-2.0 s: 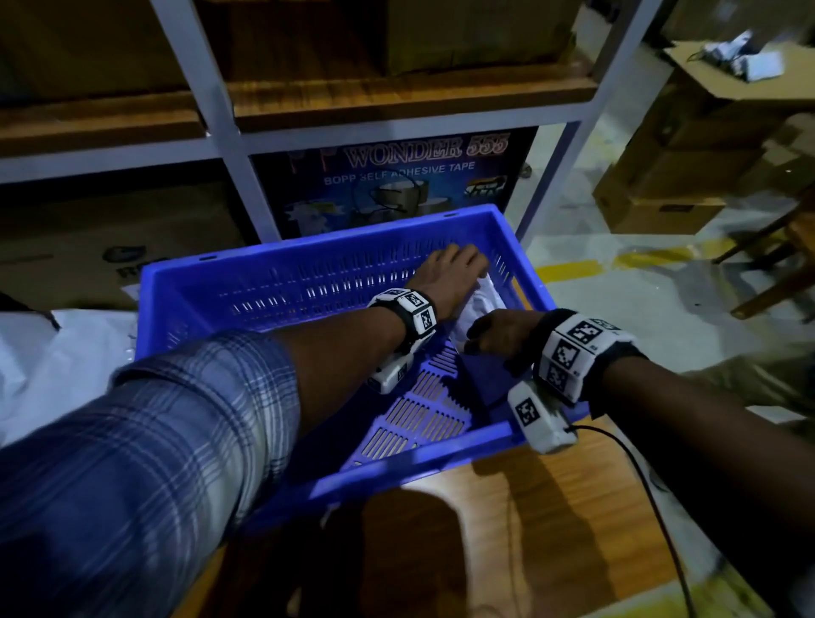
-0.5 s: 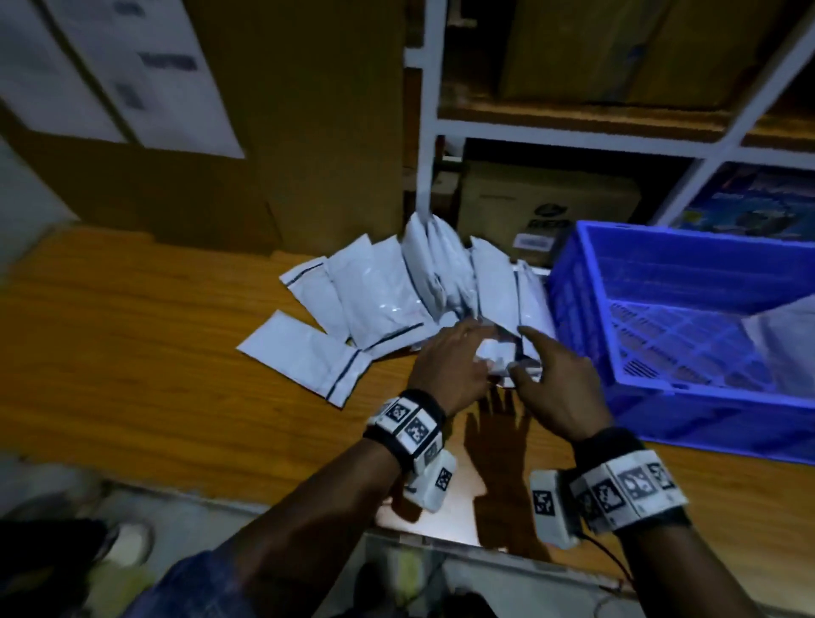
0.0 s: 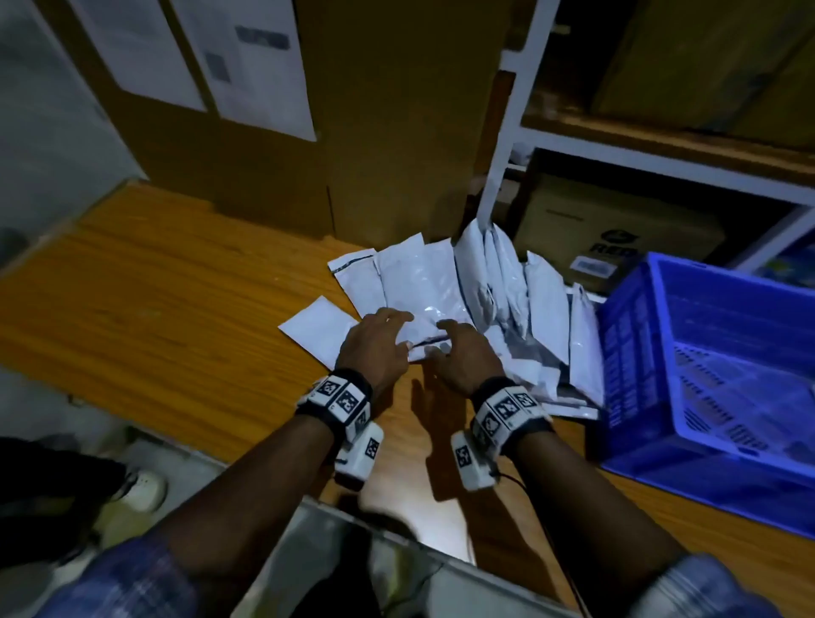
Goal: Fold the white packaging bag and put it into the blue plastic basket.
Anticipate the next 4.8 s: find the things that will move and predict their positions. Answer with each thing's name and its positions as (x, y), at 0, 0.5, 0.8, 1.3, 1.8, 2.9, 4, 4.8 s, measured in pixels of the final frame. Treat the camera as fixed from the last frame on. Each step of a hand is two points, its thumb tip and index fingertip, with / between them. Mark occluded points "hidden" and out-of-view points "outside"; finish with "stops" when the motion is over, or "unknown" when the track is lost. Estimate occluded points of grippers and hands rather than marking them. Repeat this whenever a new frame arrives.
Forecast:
white packaging bag: (444, 283) (444, 283) (436, 291) (462, 413) (469, 461) stops
left hand: (410, 345)/(411, 319) (388, 290)/(402, 264) (393, 294)/(432, 251) (435, 427)/(463, 391) (448, 492)/(460, 441) (450, 468)/(456, 431) (464, 472)/(464, 434) (457, 474)/(458, 436)
right hand: (432, 351)/(440, 326) (408, 313)/(437, 279) (430, 319)/(438, 303) (495, 448)/(481, 400) (463, 486)/(476, 445) (467, 480)/(476, 444) stops

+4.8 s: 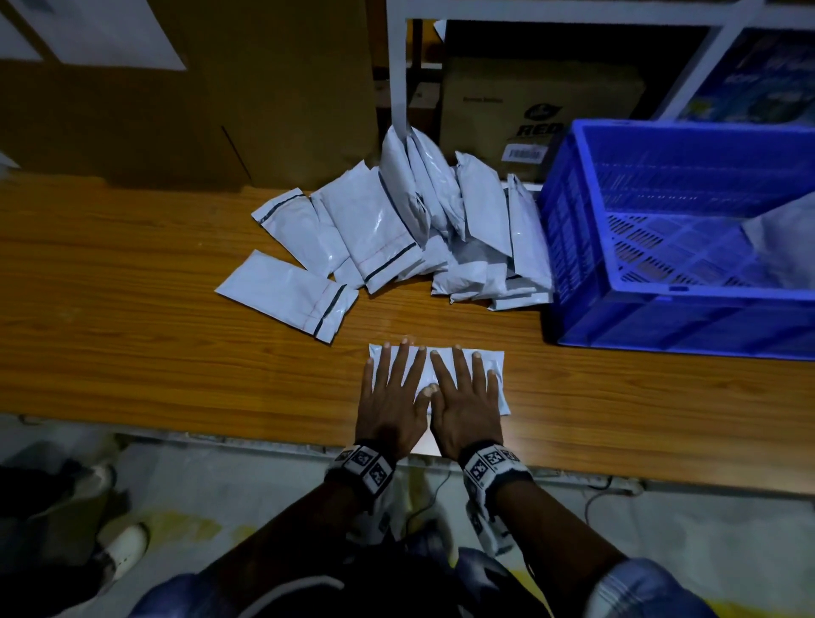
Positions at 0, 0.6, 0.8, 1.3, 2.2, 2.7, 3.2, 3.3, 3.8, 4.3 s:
left hand: (425, 386)/(420, 352) (423, 395)/(418, 358) (428, 386)/(420, 354) (427, 383)/(424, 349) (421, 392)/(420, 356) (420, 395)/(414, 354) (426, 389)/(408, 339) (422, 376)/(413, 337) (409, 423)/(420, 406) (434, 389)/(432, 351)
right hand: (437, 390)/(438, 354) (438, 396)/(437, 360) (438, 390)/(437, 356) (444, 385)/(442, 348) (437, 390)/(434, 355) (438, 390)/(435, 349) (455, 390)/(453, 346) (462, 373)/(457, 345) (454, 430)/(441, 364) (448, 396)/(451, 361)

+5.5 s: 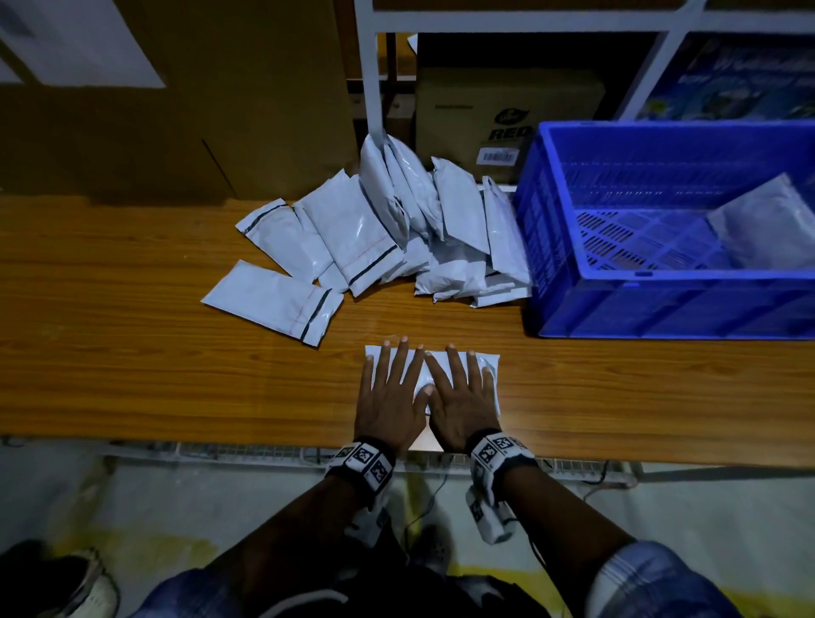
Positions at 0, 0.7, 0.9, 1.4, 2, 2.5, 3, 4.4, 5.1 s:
left hand: (424, 384)/(418, 351) (427, 389)/(419, 354) (432, 388)/(421, 353) (428, 390)/(424, 356) (425, 389)/(418, 352) (427, 388)/(420, 354) (434, 394)/(423, 355) (423, 415)/(412, 358) (420, 386)/(418, 345)
right hand: (433, 386)/(432, 353) (439, 392)/(443, 358) (441, 388)/(443, 354) (438, 388)/(436, 350) (430, 389)/(429, 354) (446, 387)/(446, 350) (445, 390)/(446, 355) (436, 391)/(435, 356) (445, 406)/(431, 343)

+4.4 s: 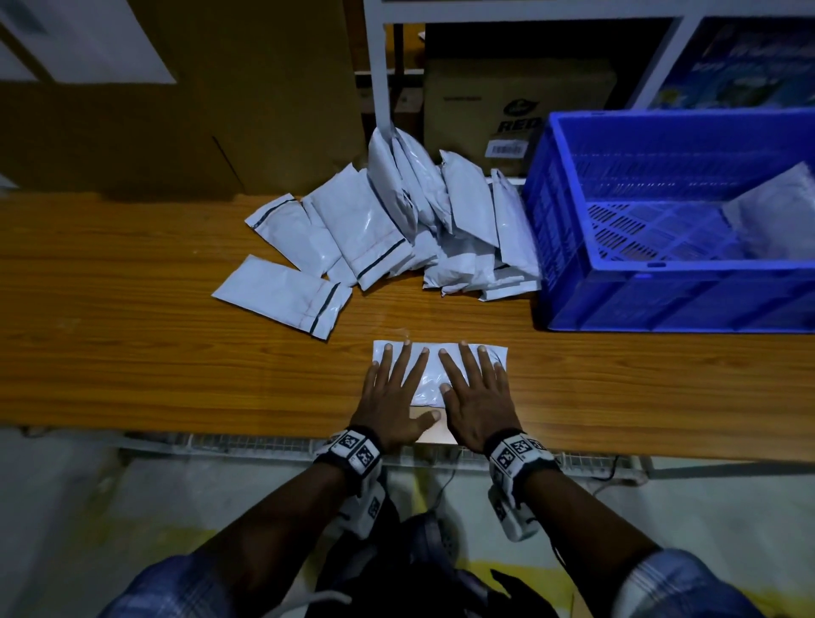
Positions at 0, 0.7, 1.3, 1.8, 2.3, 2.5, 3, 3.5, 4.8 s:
white packaging bag: (439, 373) (436, 361) (466, 244) (677, 145) outside (805, 183) (777, 210) (778, 204) (766, 220)
left hand: (435, 408)/(423, 351) (433, 379)/(430, 339) (437, 266)/(454, 213) (635, 144)/(686, 106) (803, 137)/outside (785, 167)/(808, 169) (781, 198)/(780, 195) (765, 213)/(769, 205) (510, 272)/(509, 223)
right hand: (448, 385)/(446, 349) (457, 399)/(443, 337) (486, 271)/(473, 212) (701, 197)/(710, 122) outside outside (806, 195)/(794, 196) (793, 205)/(781, 215) (557, 244)/(574, 208)

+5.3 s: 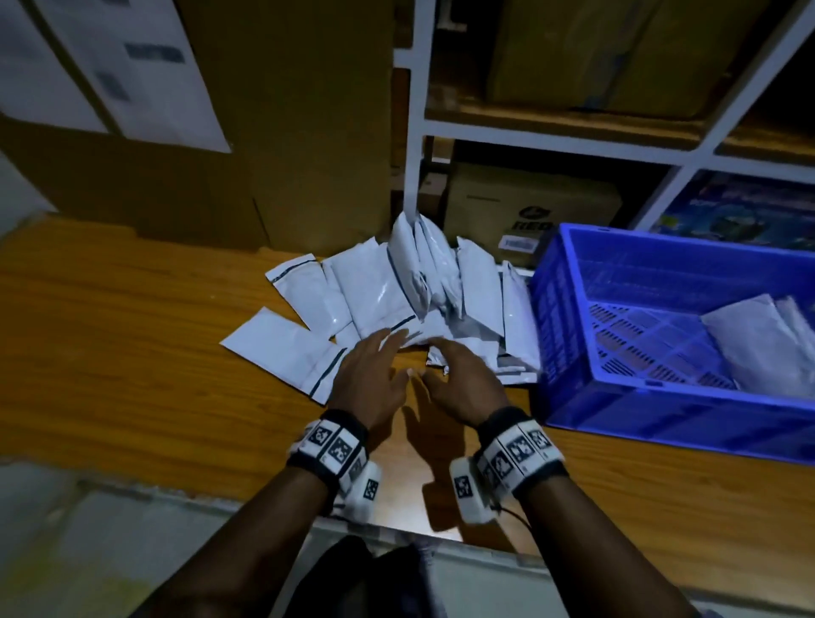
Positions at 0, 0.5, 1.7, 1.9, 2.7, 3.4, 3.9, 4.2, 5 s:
white packaging bag: (407, 264) (399, 246) (433, 450) (435, 460) (427, 454) stops
left hand: (409, 371)/(403, 331) (385, 288)/(386, 260) (408, 479)/(416, 429) (418, 474)/(421, 423) (406, 466)/(412, 421) (415, 463)/(417, 423) (423, 455)/(422, 417) (419, 470)/(425, 428) (420, 457)/(421, 421)
right hand: (421, 371)/(431, 340) (401, 279)/(418, 267) (427, 497)/(430, 428) (414, 505)/(427, 447) (424, 457)/(428, 421) (435, 458)/(439, 422) (429, 461)/(432, 429) (445, 462)/(444, 423) (433, 466)/(439, 425)

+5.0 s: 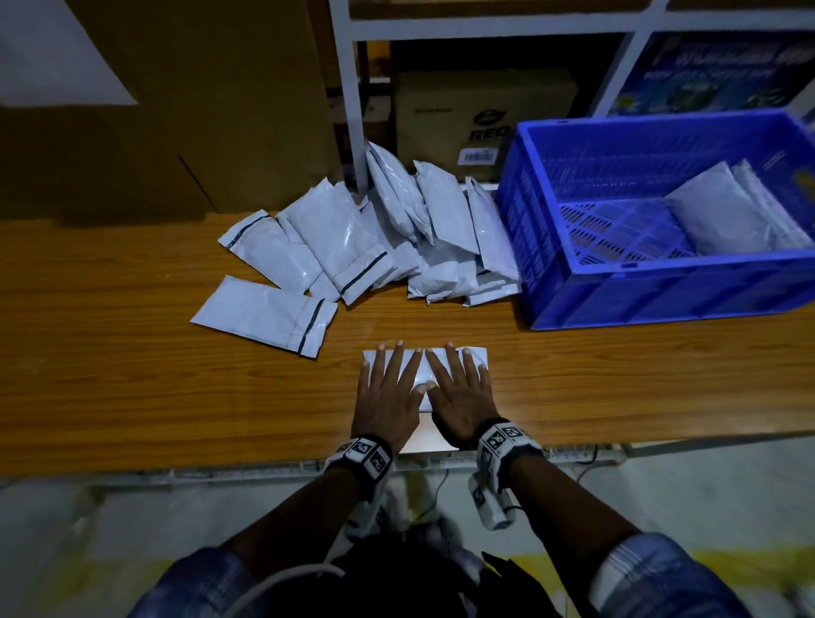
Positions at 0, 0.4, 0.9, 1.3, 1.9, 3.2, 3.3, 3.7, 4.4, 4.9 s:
right hand: (435, 391)/(432, 353) (427, 386)/(426, 353) (431, 384)/(427, 349) (428, 386)/(425, 354) (431, 397)/(422, 338) (421, 397)/(421, 361) (421, 394)/(422, 358) (425, 377)/(422, 345) (425, 386)/(423, 351) (426, 394)/(424, 359)

